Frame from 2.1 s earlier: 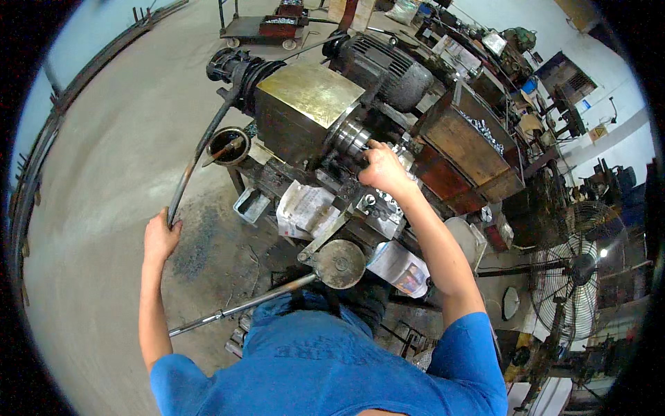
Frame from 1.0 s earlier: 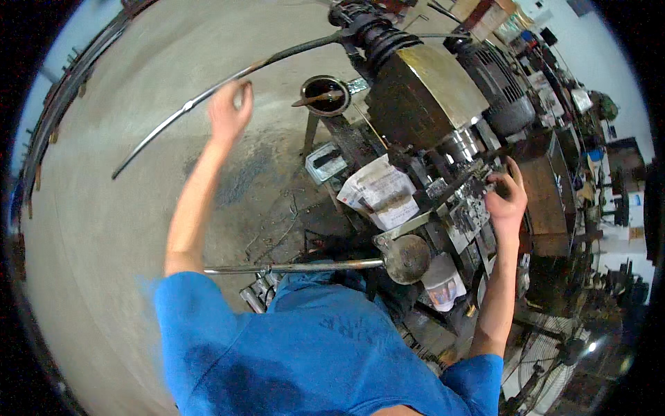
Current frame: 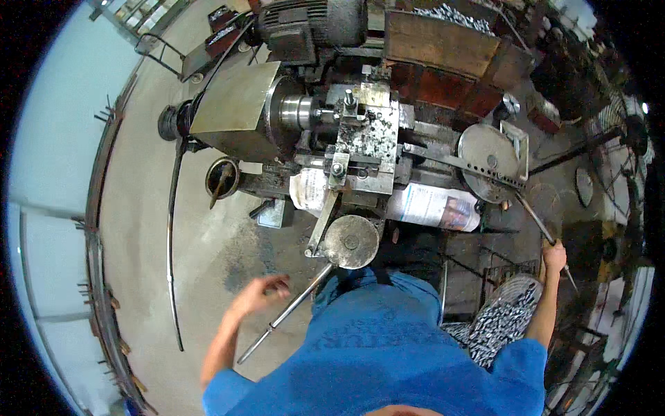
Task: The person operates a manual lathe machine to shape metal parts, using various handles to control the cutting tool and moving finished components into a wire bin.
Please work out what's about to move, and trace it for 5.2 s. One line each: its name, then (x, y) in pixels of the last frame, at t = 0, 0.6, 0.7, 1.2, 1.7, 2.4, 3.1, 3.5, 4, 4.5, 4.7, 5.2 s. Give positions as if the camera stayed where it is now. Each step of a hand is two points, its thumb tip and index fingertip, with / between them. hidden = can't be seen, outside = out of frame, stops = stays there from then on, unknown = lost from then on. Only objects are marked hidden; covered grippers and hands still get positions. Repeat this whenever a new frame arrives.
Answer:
long curved steel clamp lever: (171, 224) (171, 224) (171, 224) (171, 224) (171, 224) (171, 224) (191, 227) (192, 214) (188, 219) (189, 215) (193, 216) (159, 262)
steel cross-slide lever on small disc: (288, 311) (297, 297) (298, 298) (297, 298) (292, 303) stops
steel carriage lever on large disc: (548, 235) (508, 272) (507, 271) (548, 245) (562, 239) stops
small shiny metal part: (326, 114) (326, 114) (326, 114) (326, 114) (326, 114) (326, 114) (317, 112) (424, 25) hidden hidden hidden hidden
left hand: (286, 295)/(287, 279) (293, 305)/(297, 302) (293, 305)/(299, 301) (292, 306)/(297, 301) (262, 217)/(253, 211) (275, 212)/(264, 208) (206, 247)/(197, 254) (209, 242)/(209, 243) (197, 234)/(198, 236) (196, 237)/(198, 239) (200, 240)/(200, 242) (225, 226)/(220, 212)
right hand: (548, 246)/(555, 243) (496, 305)/(509, 298) (494, 306)/(507, 300) (548, 258)/(558, 250) (500, 265)/(515, 250) (496, 219)/(498, 202) (324, 135)/(326, 129) (424, 53)/(430, 38) (550, 247)/(556, 239) (512, 292)/(515, 294) (509, 291)/(513, 293) (517, 266)/(517, 259)

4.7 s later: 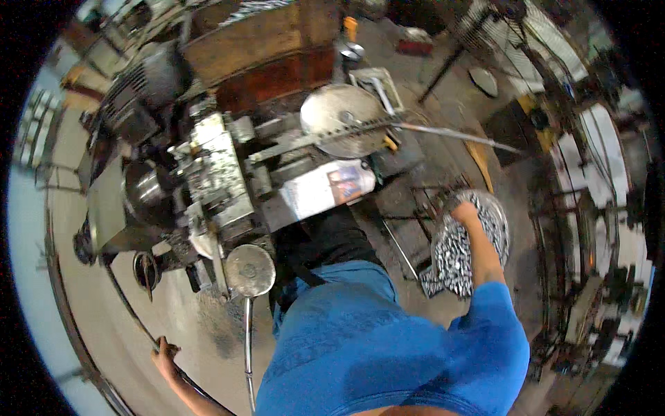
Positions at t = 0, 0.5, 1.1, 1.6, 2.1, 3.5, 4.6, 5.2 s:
long curved steel clamp lever: (140, 323) (124, 374) (124, 374) (124, 374) (141, 345) (133, 343) stops
steel cross-slide lever on small disc: (248, 352) (248, 352) (248, 352) (248, 352) (248, 352) (248, 352) (251, 327) (251, 345)
steel carriage lever on large disc: (462, 135) (462, 135) (462, 135) (462, 135) (462, 135) (468, 138) (422, 200) (462, 128)
short black switch handle: (197, 273) (197, 273) (197, 273) (197, 273) (197, 273) (188, 283) stops
small shiny metal part: hidden (442, 179) (251, 201) (199, 147) (206, 144) (194, 166) stops
left hand: (162, 338)/(164, 339) (159, 319)/(150, 309) (203, 243)/(219, 250) (146, 334)/(133, 323) (180, 348)/(177, 353) (191, 287)/(187, 283) (263, 332)/(263, 323) (256, 325)/(259, 316)
right hand: (451, 210)/(457, 210) (437, 189)/(433, 182) (248, 278)/(219, 258) (189, 183)/(186, 174) (183, 184)/(184, 176) (424, 136)/(425, 115) (429, 227)/(438, 209) (447, 132)/(460, 113)

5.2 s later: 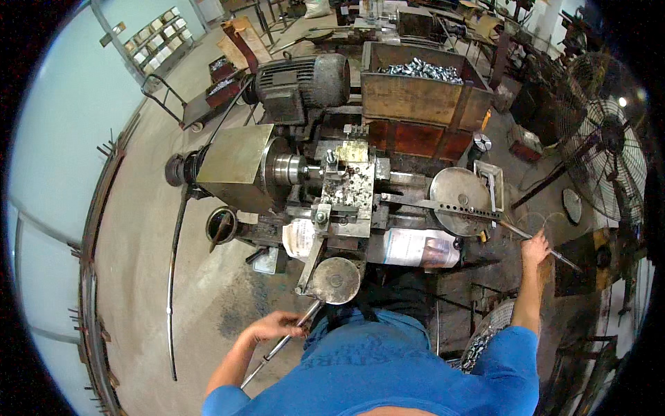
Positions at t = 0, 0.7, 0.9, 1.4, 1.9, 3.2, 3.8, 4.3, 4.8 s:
long curved steel clamp lever: (171, 268) (171, 268) (171, 268) (171, 268) (191, 268) (184, 260) (187, 282) (187, 282) (196, 278)
small shiny metal part: hidden hidden hidden hidden hidden hidden (365, 246) (316, 237) (314, 167)
left hand: (300, 326)/(305, 320) (272, 262)/(263, 264) (265, 268)/(256, 263) (175, 258)/(172, 258) (206, 289)/(200, 292) (192, 279)/(191, 281) (321, 239)/(335, 234) (303, 246)/(302, 243) (193, 301)/(189, 295)
right hand: (526, 244)/(543, 231) (456, 298)/(460, 287) (464, 272)/(467, 258) (315, 186)/(313, 177) (317, 181)/(318, 173) (507, 313)/(511, 316) (389, 287)/(370, 259) (332, 264)/(320, 243) (319, 186)/(320, 176)

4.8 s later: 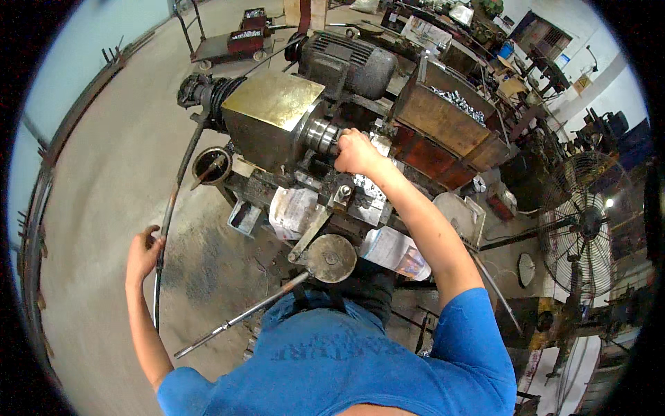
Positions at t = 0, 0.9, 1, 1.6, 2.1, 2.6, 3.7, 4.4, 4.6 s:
long curved steel clamp lever: (169, 211) (140, 188) (140, 190) (140, 190) (140, 190) (140, 190) (140, 190) (146, 186) (166, 190)
steel carriage lever on large disc: (500, 294) (500, 294) (500, 294) (501, 291) (461, 316) (447, 316) (499, 291) stops
short black switch handle: (240, 215) (240, 215) (240, 215) (232, 202) (248, 212) (248, 212) (240, 212) stops
small shiny metal part: (340, 142) (341, 138) (344, 146) (344, 146) (344, 146) (344, 146) (344, 146) (327, 138) (325, 138)
left hand: (161, 237)/(157, 228) (135, 199)/(132, 191) (167, 201)/(161, 193) (224, 212)/(225, 212) (243, 287)/(240, 275) (262, 310)/(264, 304) (240, 223)/(231, 223) (145, 201)/(135, 200) (178, 224)/(163, 228)
right hand: (341, 162)/(344, 153) (343, 140)/(343, 134) (360, 147)/(359, 136) (486, 264)/(490, 257) (457, 331)/(466, 328) (433, 337)/(445, 335) (440, 306)/(450, 296) (328, 162)/(330, 154) (329, 161)/(330, 155)

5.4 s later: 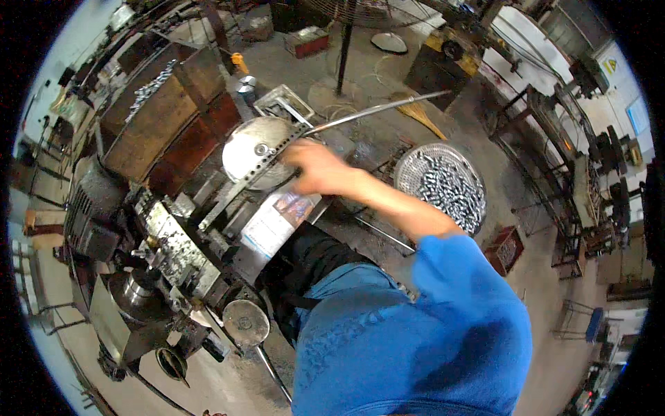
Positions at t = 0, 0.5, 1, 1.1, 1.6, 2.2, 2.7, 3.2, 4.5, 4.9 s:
long curved steel clamp lever: (177, 406) (184, 409) (191, 407) (190, 404) (196, 403) (194, 401) outside stops
steel carriage lever on large disc: (379, 108) (379, 108) (379, 108) (379, 108) (379, 108) (379, 108) (379, 108) (375, 114) (388, 160) (380, 105)
small shiny metal part: hidden hidden (412, 143) (372, 142) (145, 267) (139, 270) (144, 275) stops
left hand: (207, 403)/(211, 403) (202, 412)/(206, 412) (209, 409)/(210, 408) (208, 407)/(209, 406) (229, 413)/outside outside outside (215, 354)/(209, 349) (293, 377)/(289, 370) (236, 362)/(232, 359)
right hand: (301, 186)/(296, 169) (412, 164)/(415, 164) (409, 148)/(406, 145) (374, 149)/(366, 143) (168, 270)/(161, 263) (148, 278)/(145, 267) (156, 273)/(145, 268) (328, 135)/(317, 120) (401, 171)/(407, 155) (359, 134)/(356, 107)

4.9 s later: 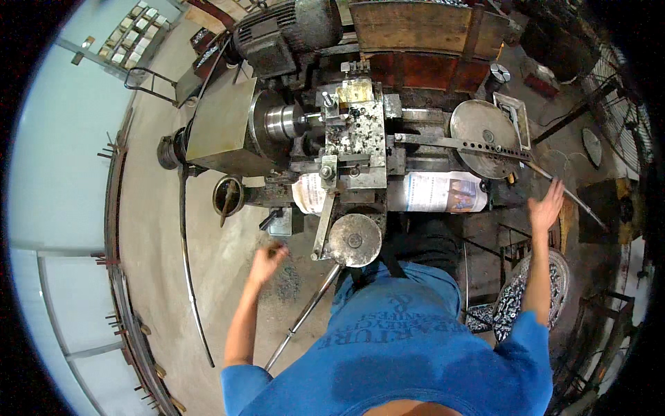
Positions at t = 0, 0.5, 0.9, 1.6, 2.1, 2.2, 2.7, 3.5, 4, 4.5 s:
long curved steel clamp lever: (184, 246) (184, 246) (184, 246) (206, 238) (199, 236) (196, 237) (190, 231) (192, 232) (196, 235) (212, 245)
small shiny metal part: hidden hidden hidden hidden hidden hidden hidden hidden (543, 251) (307, 120)
left hand: (286, 251)/(283, 245) (286, 222)/(277, 226) (274, 230)/(269, 227) (219, 264)/(214, 265) (215, 266)/(213, 256) (214, 264)/(213, 257) (218, 253)/(218, 247) (215, 256)/(217, 251) (213, 261)/(215, 258) (225, 274)/(214, 270)
right hand: (540, 198)/(556, 179) (492, 244)/(494, 230) (442, 159)/(436, 133) (315, 133)/(319, 125) (455, 51)/(452, 16) (516, 112)/(519, 86) (531, 279)/(536, 280) (526, 274)/(533, 277) (541, 257)/(540, 249) (341, 151)/(324, 130)

